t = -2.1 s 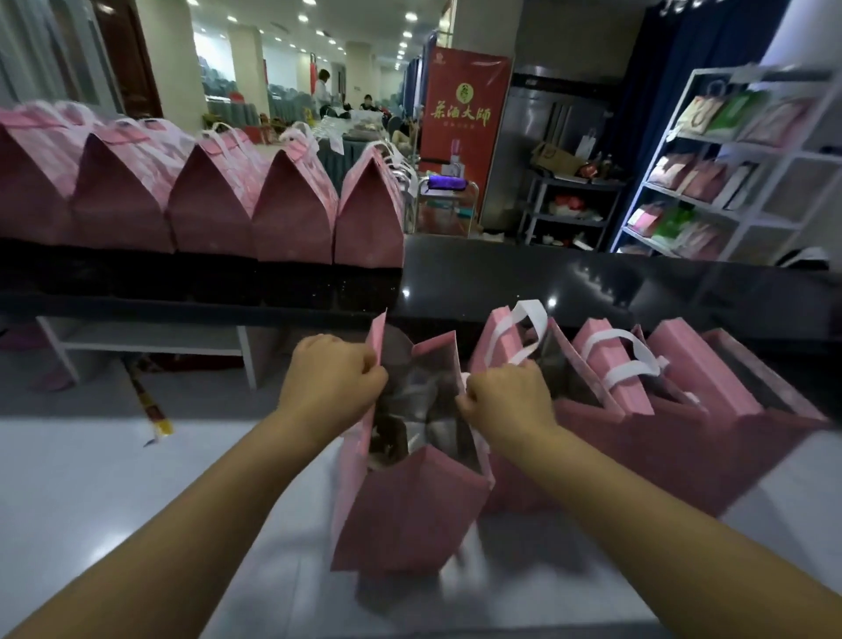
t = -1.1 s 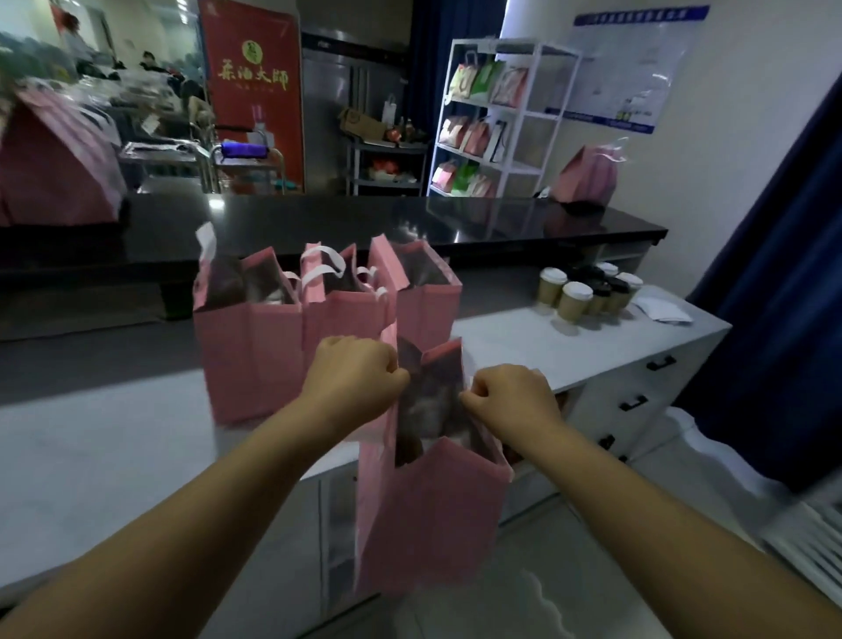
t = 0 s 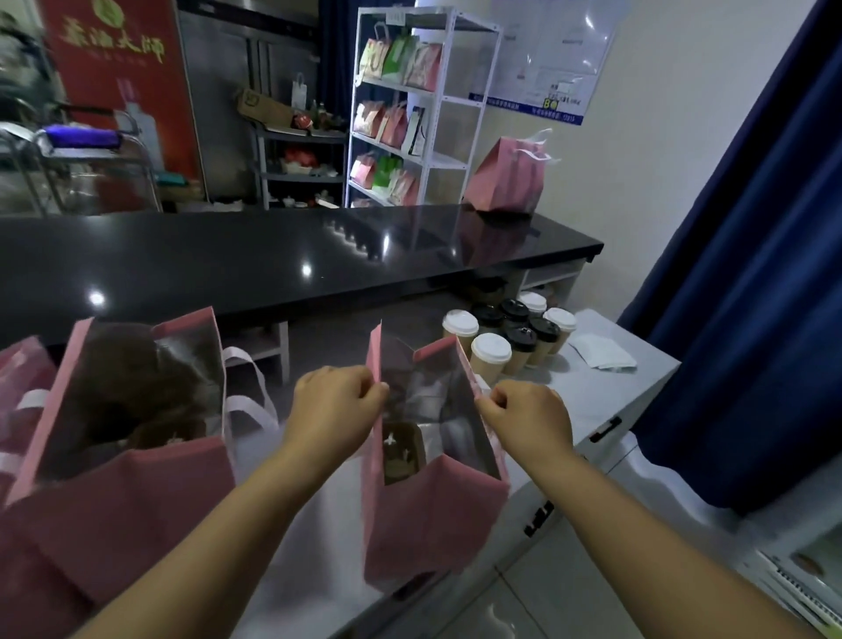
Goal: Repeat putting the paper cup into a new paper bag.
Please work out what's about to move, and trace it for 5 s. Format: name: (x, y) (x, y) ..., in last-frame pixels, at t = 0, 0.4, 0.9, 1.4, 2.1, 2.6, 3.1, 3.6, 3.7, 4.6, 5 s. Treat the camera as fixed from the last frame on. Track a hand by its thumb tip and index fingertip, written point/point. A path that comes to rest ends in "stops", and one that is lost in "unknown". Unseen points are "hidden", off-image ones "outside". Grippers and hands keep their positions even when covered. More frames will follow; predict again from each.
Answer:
pink paper bag with white handles: (432, 468) (396, 429) (361, 432) (343, 438) (377, 446) (410, 447) (375, 457) (341, 465) (342, 466) (365, 458) (372, 443)
paper cup with white lid: (489, 358) (487, 356) (484, 353) (481, 325) (395, 338) (381, 368) (388, 359) stops
paper cup with white lid: (459, 331) (459, 331) (459, 331) (459, 331) (459, 331) (459, 331) (459, 331) (450, 337) (450, 340) (409, 312) (394, 405)
left hand: (382, 374)/(371, 404) (391, 321)/(389, 342) (404, 311)/(410, 327) (409, 310)/(415, 323) (388, 313)/(395, 324) (375, 313)/(378, 326) (379, 310)/(382, 316) (419, 324)/(411, 315) (424, 345)/(409, 320) (448, 362)/(399, 289) (436, 373)/(401, 289)
right hand: (484, 393)/(500, 418) (458, 325)/(468, 341) (484, 347)/(494, 332) (488, 324)/(492, 302) (409, 347)/(392, 314) (389, 360)/(369, 342) (389, 309)/(381, 306) (467, 335)/(451, 306) (466, 335)/(449, 306) (448, 311)/(411, 272) (429, 385)/(369, 359)

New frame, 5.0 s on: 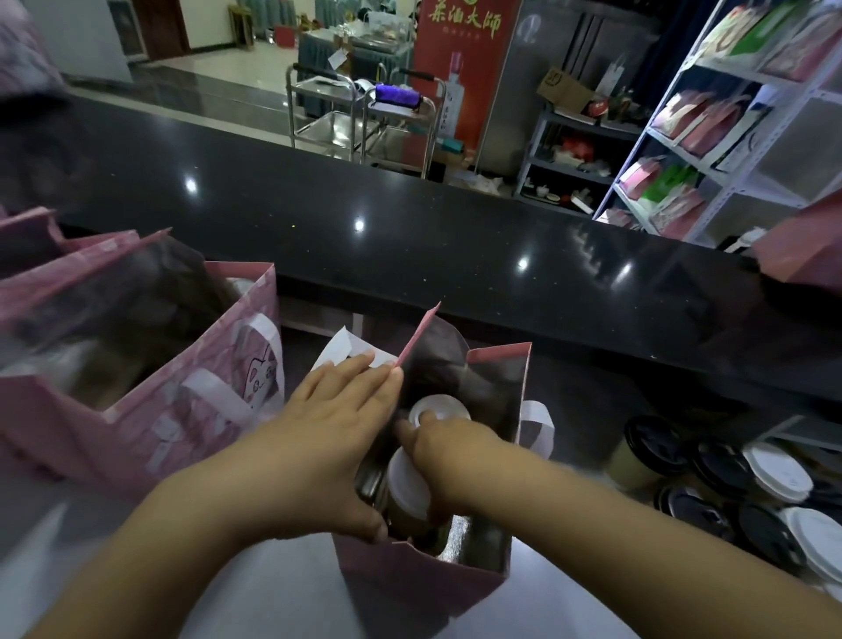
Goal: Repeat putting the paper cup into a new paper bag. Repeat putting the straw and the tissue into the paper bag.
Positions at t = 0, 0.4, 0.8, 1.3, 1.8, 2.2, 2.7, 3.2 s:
pink paper bag with white handles: (434, 487) (443, 489) (458, 498) (390, 501) (348, 440) stops
black straws: hidden hidden hidden hidden hidden (829, 515) (827, 532) outside
left hand: (399, 530)/(408, 360) (400, 528)/(410, 357) (418, 517)/(424, 354) (550, 471)/(552, 378) (814, 514)/(780, 483) (841, 511)/(813, 497) (837, 492)/(818, 469) (837, 498)/(814, 473)
right hand: (434, 515)/(390, 418) (427, 520)/(393, 441) (416, 509)/(380, 444) (516, 428)/(497, 399) outside/(833, 482) (832, 544)/(809, 505) (828, 530)/(815, 512) (827, 530)/(815, 526)

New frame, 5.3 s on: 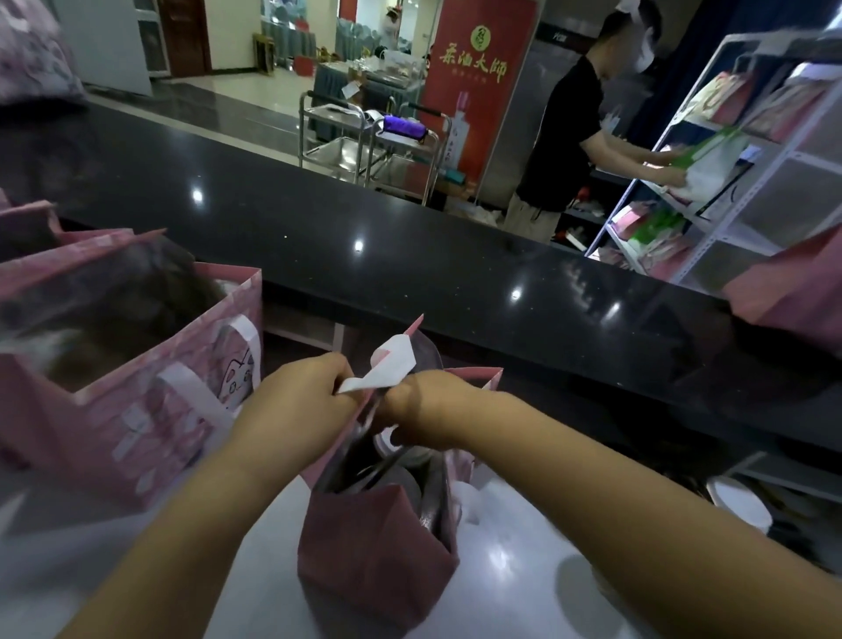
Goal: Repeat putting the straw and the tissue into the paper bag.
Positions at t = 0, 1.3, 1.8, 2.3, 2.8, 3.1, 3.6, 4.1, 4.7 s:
pink paper bag with white handles: (384, 501) (381, 456) stops
white tissue: outside outside outside outside outside outside outside outside (753, 475)
left hand: (359, 380)/(353, 397) (689, 484)/(680, 423) outside outside outside outside outside outside (774, 465)/(744, 411)
right hand: (391, 428)/(379, 421) (705, 502)/(684, 471) outside outside outside outside outside outside (757, 451)/(780, 461)

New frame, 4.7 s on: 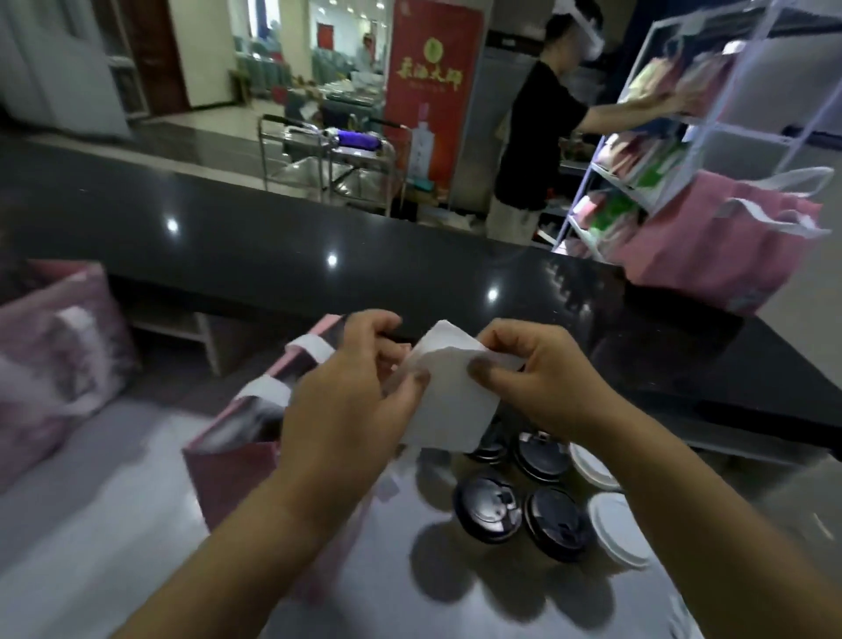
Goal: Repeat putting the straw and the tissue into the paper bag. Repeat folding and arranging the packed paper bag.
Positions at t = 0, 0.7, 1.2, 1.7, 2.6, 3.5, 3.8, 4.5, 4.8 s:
pink paper bag with white handles: (257, 455) (333, 488) (332, 497) (337, 482) (312, 462) (315, 470) (316, 473) (315, 478) (318, 486)
white tissue: (447, 389) (247, 380) (231, 366) (218, 402) hidden hidden hidden hidden hidden
left hand: (432, 370)/(406, 322) (191, 310)/(201, 321) (225, 278)/(204, 318) (208, 287)/(202, 313) (164, 394)/(197, 322) (176, 364)/(174, 361) (188, 354)/(180, 363) (178, 346)/(168, 363) (258, 387)/(249, 372)
right hand: (469, 369)/(476, 373) (271, 354)/(269, 358) (276, 348)/(270, 354) (231, 401)/(240, 388) (316, 399)/(309, 331) (319, 372)/(315, 355) (326, 370)/(314, 340) (329, 356)/(346, 368) (273, 390)/(279, 382)

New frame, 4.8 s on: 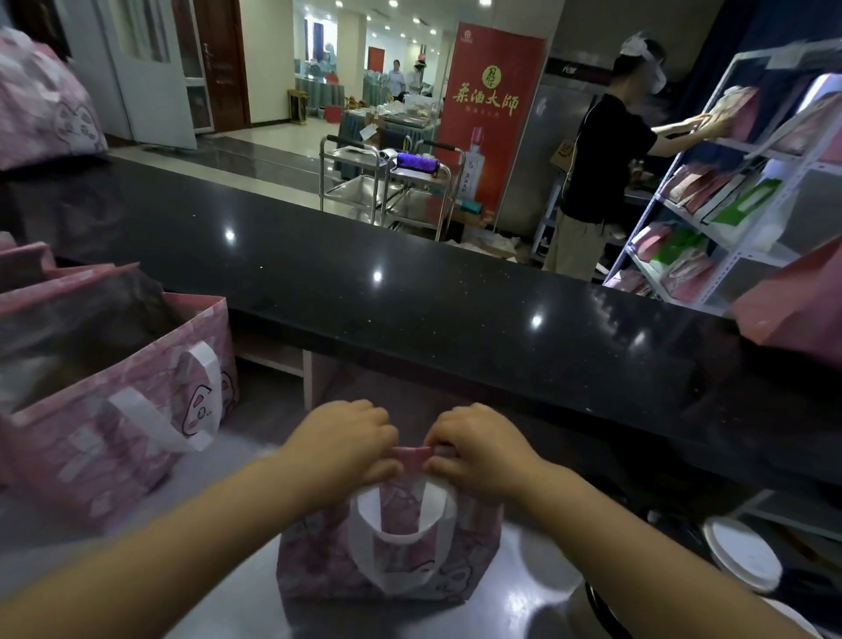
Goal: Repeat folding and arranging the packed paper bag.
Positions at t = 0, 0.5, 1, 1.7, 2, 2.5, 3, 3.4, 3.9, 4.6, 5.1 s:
pink paper bag with white handles: (391, 527) (381, 521) (359, 513) (346, 549) (359, 565) (281, 620) outside outside outside outside outside
left hand: (411, 456)/(394, 434) (387, 448)/(366, 437) (361, 438)/(340, 437) (257, 568)/(279, 507) outside/(290, 568) outside outside unknown
right hand: (420, 457)/(421, 446) (452, 460)/(459, 449) (443, 435)/(439, 415) (427, 587)/(428, 543) outside/(401, 572) outside/(304, 623) outside outside outside outside outside

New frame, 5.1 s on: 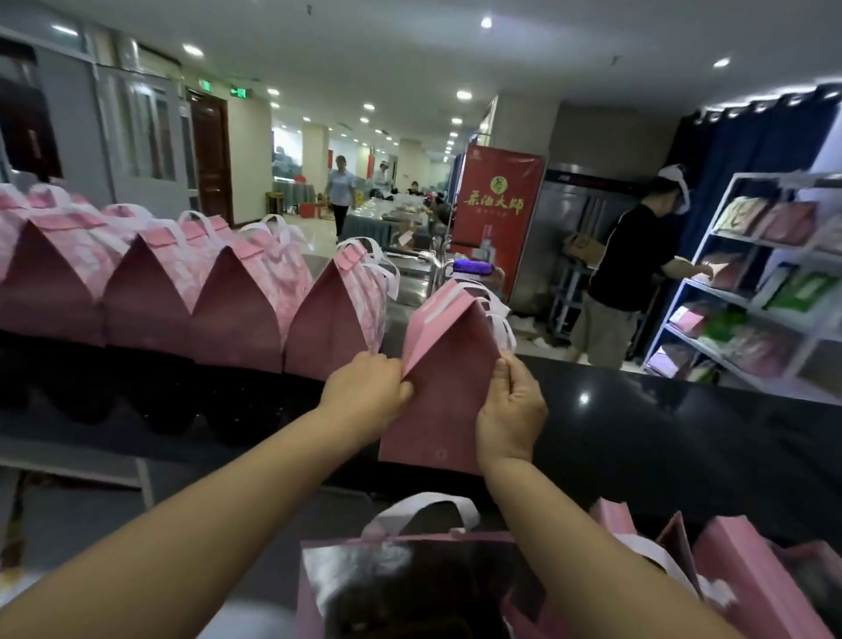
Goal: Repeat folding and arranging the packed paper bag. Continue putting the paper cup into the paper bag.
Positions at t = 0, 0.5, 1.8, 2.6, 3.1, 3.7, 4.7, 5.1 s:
pink paper bag with white handles: (445, 382) (418, 338) (419, 334) (419, 334) (419, 334) hidden hidden hidden
pink paper bag with white handles: (408, 586) (408, 586) (408, 586) outside outside outside outside outside
left hand: (409, 374)/(393, 378) (372, 365)/(365, 361) (403, 551)/(417, 544) outside unknown
right hand: (502, 363)/(498, 348) (456, 359)/(455, 332) (507, 508)/(499, 461) outside unknown

